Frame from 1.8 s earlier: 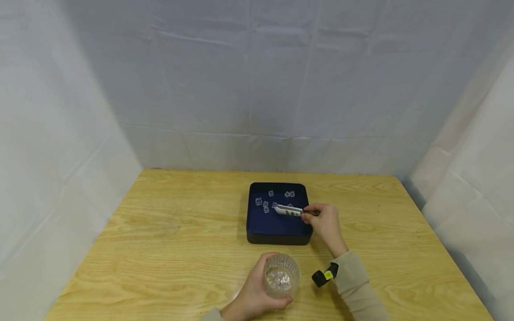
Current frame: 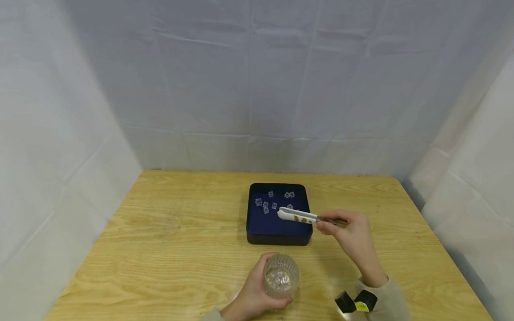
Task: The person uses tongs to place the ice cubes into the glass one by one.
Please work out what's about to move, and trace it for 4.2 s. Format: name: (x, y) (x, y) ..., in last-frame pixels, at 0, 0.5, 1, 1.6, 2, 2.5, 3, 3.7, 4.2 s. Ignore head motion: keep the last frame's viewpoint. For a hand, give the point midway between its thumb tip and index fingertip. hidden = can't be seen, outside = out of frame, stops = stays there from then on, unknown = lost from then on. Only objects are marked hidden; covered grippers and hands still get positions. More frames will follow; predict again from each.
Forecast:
white paw-pattern tongs: (307, 218) (312, 236) (311, 262) (314, 269) (314, 269) (314, 268) (316, 253) (310, 226) (296, 216)
clear ice cube: (281, 212) (280, 230) (277, 258) (280, 264) (280, 264) hidden hidden hidden hidden
right hand: (309, 218) (316, 235) (316, 260) (317, 267) (318, 267) (318, 263) (320, 251) (312, 225) (298, 215)

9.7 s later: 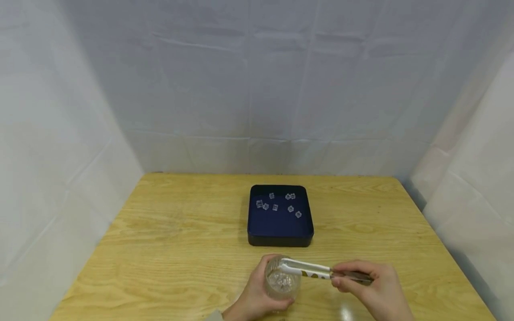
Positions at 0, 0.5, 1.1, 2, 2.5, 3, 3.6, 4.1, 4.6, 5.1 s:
white paw-pattern tongs: (319, 271) (318, 273) (318, 273) (316, 252) (314, 233) (313, 221) (308, 211) (306, 211) stops
right hand: (323, 268) (322, 269) (322, 270) (320, 251) (317, 233) (314, 220) (307, 211) (305, 210) stops

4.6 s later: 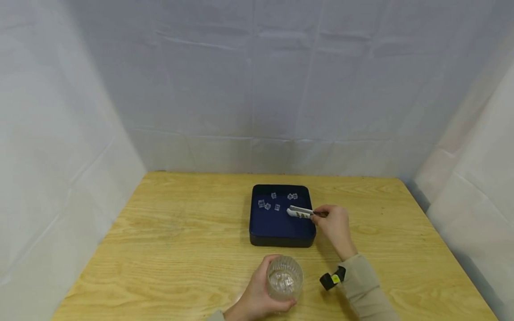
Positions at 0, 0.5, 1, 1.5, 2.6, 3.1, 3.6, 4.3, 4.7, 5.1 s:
white paw-pattern tongs: (306, 213) (306, 213) (306, 212) (309, 212) (316, 221) (320, 240) (321, 259) (319, 268) (319, 268) (319, 263)
clear ice cube: (291, 210) (291, 210) (290, 209) (290, 207) (289, 214) (288, 234) (287, 254) (286, 264) (285, 264) hidden
right hand: (305, 212) (305, 213) (306, 212) (309, 211) (319, 222) (324, 240) (325, 257) (322, 264) (321, 264) (322, 259)

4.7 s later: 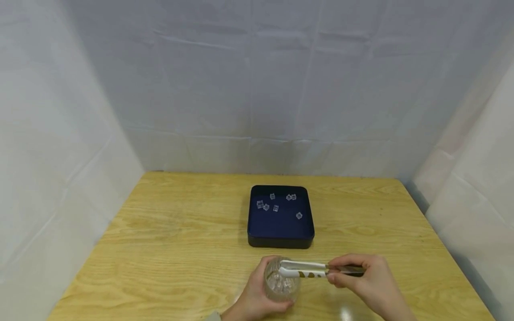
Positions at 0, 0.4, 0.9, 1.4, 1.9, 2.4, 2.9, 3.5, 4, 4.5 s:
white paw-pattern tongs: (316, 269) (317, 264) (318, 246) (316, 230) (314, 221) (309, 218) stops
right hand: (319, 266) (319, 261) (319, 246) (316, 231) (312, 222) (306, 219) (302, 220) (302, 224) stops

